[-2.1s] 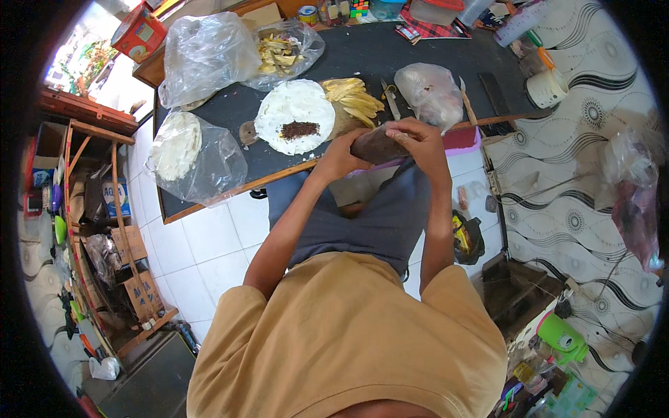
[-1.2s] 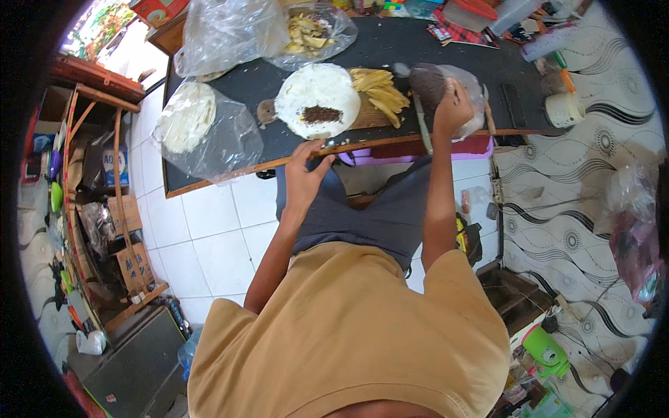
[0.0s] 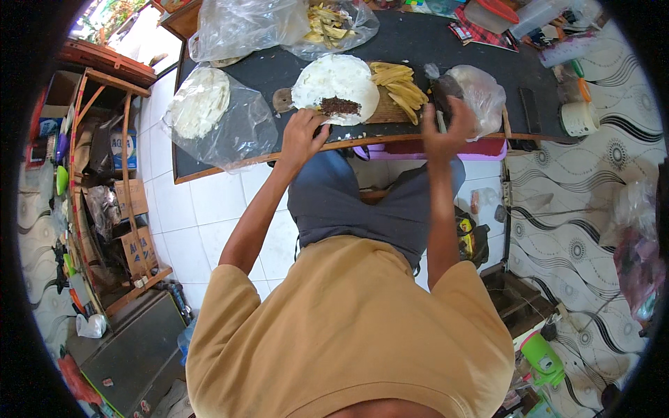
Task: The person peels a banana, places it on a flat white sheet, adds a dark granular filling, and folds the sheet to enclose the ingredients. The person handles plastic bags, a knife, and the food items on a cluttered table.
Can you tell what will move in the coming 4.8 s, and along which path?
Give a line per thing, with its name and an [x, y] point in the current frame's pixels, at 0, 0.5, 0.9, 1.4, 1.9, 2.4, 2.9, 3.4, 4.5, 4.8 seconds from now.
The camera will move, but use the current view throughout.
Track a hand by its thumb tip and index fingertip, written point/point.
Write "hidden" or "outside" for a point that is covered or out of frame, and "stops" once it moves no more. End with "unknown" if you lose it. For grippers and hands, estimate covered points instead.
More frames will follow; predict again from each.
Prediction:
left hand: [326, 127]/[325, 120] [327, 116]/[324, 110] [326, 109]/[323, 103] [327, 103]/[322, 98] [326, 101]/[320, 98] [329, 96]/[322, 91] [333, 106]/[334, 95] [334, 107]/[332, 99] [339, 103]/[341, 95] [343, 105]/[344, 96]
right hand: [425, 108]/[448, 99] [358, 117]/[360, 110] [358, 106]/[360, 103] [355, 102]/[357, 95] [343, 114]/[342, 101] [344, 109]/[342, 98] [347, 104]/[344, 95] [348, 103]/[348, 98] [376, 103]/[375, 107] [369, 97]/[374, 101]

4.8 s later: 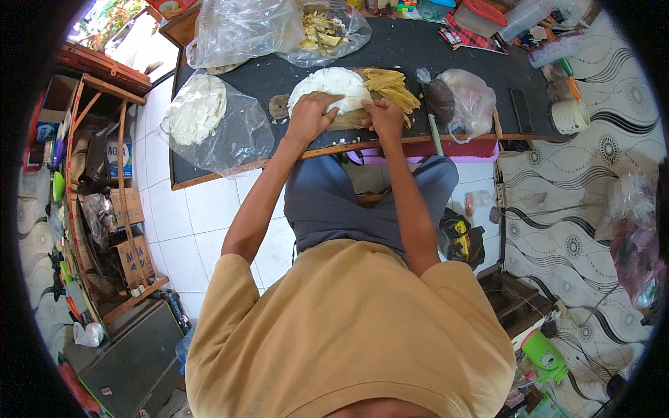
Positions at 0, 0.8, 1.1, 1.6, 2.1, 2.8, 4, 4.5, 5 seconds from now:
round white pastry wrapper: [332, 89] [326, 88] [324, 87] [322, 87] [331, 104] [332, 98] [327, 91] stops
left hand: [338, 110]/[339, 102] [344, 113]/[348, 104] [343, 113]/[347, 104] [344, 111]/[339, 89] [345, 85]/[364, 76] [342, 79]/[347, 66] [311, 107]/[304, 100] [322, 113]/[317, 101] [316, 115]/[321, 99]
right hand: [363, 102]/[368, 107] [358, 103]/[365, 98] [356, 106]/[357, 98] [351, 115]/[349, 106] [351, 117]/[350, 109] stops

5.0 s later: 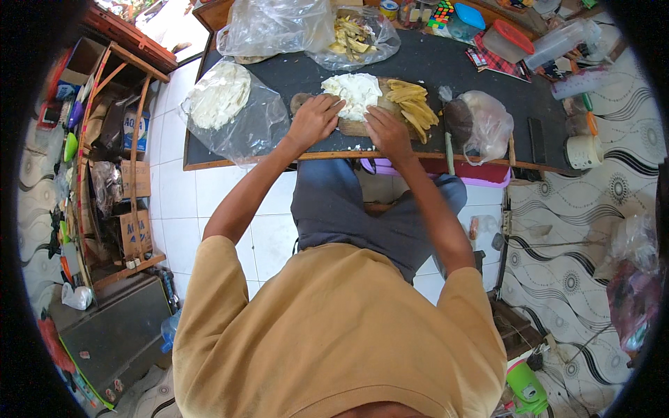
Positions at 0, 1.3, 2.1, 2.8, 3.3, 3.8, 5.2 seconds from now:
left hand: [336, 118]/[343, 102] [343, 113]/[342, 99] [345, 101]/[339, 103] [348, 98]/[330, 96] [346, 98]/[335, 89] [347, 119]/[350, 105] [352, 98]/[353, 90]
right hand: [369, 128]/[367, 116] [371, 113]/[369, 104] [371, 101]/[366, 97] [372, 110]/[371, 100] [369, 115]/[369, 101] [371, 120]/[372, 107] [368, 97]/[368, 89]

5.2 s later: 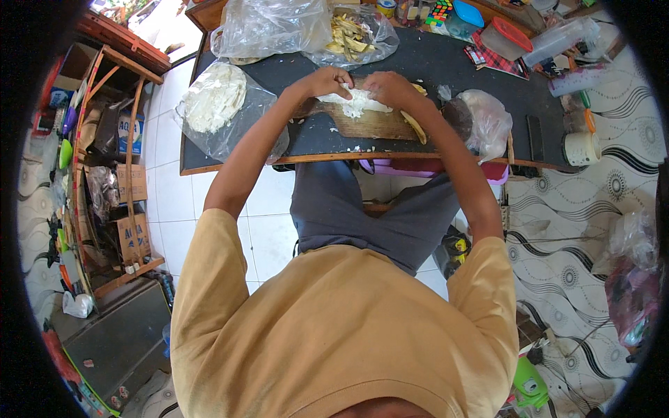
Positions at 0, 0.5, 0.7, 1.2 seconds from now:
left hand: [351, 98]/[352, 89] [352, 91]/[348, 81] [352, 87]/[347, 76] [350, 99]/[354, 85]

